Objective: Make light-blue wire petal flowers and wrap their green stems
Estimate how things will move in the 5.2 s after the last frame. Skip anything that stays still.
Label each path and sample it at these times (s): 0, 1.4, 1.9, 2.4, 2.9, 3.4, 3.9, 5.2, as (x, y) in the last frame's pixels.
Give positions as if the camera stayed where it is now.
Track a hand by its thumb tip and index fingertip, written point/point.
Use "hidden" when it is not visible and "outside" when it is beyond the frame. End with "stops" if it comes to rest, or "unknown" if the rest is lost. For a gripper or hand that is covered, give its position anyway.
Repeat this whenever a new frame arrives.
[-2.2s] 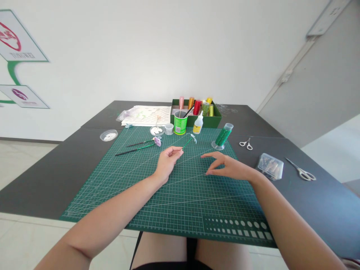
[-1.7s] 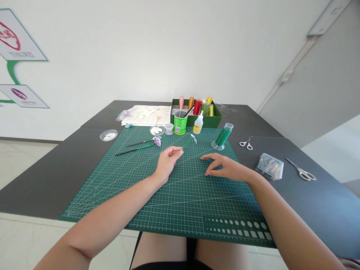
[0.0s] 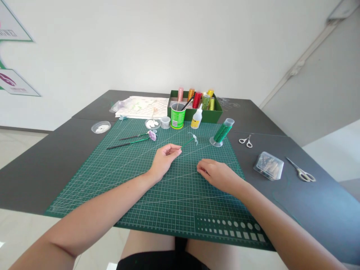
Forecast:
light-blue wire petal flower with green stem: (193, 139) (210, 168) (218, 191) (220, 181) (198, 143) (183, 131) (193, 136) (209, 174)
left hand: (183, 151)/(183, 149) (191, 168)/(193, 170) (197, 185)/(197, 186) (197, 177)/(195, 179) (184, 154)/(185, 151) (176, 146)/(176, 143) (183, 151)/(183, 149) (192, 172)/(192, 174)
right hand: (200, 169)/(201, 175) (211, 162)/(204, 164) (209, 157)/(201, 154) (204, 156)/(198, 155) (198, 169)/(194, 173) (226, 143)/(222, 146) (261, 139)/(256, 129) (207, 166)/(200, 166)

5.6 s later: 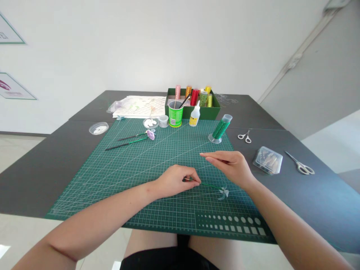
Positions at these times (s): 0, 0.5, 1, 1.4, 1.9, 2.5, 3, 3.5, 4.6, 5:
light-blue wire petal flower with green stem: (221, 192) (225, 186) (204, 145) (191, 137) (191, 139) (197, 142) (204, 147) (211, 142) (212, 146) (211, 146)
left hand: (198, 185)/(198, 185) (201, 185)/(199, 183) (187, 157)/(186, 159) (183, 154)/(183, 155) (182, 153)/(183, 157) (193, 159)/(191, 164) (196, 162)/(195, 167) (192, 160)/(194, 163) stops
right hand: (206, 158)/(199, 155) (202, 158)/(197, 157) (198, 167)/(193, 168) (197, 178)/(194, 182) (219, 144)/(216, 148) (197, 160)/(190, 156) (193, 159)/(194, 161) (202, 157)/(202, 159) (205, 158)/(205, 159) (205, 159)/(205, 160)

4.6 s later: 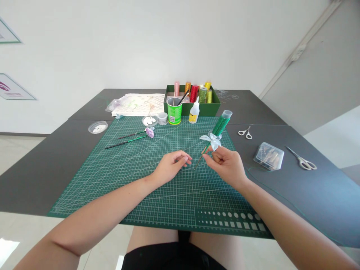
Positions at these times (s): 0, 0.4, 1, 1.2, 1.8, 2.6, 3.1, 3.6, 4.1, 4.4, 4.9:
light-blue wire petal flower with green stem: (211, 143) (211, 142) (211, 142) (212, 142) (204, 142) (204, 138) stops
left hand: (188, 157)/(192, 161) (189, 158)/(193, 162) (189, 158)/(193, 162) (189, 158)/(193, 162) (197, 161)/(200, 163) stops

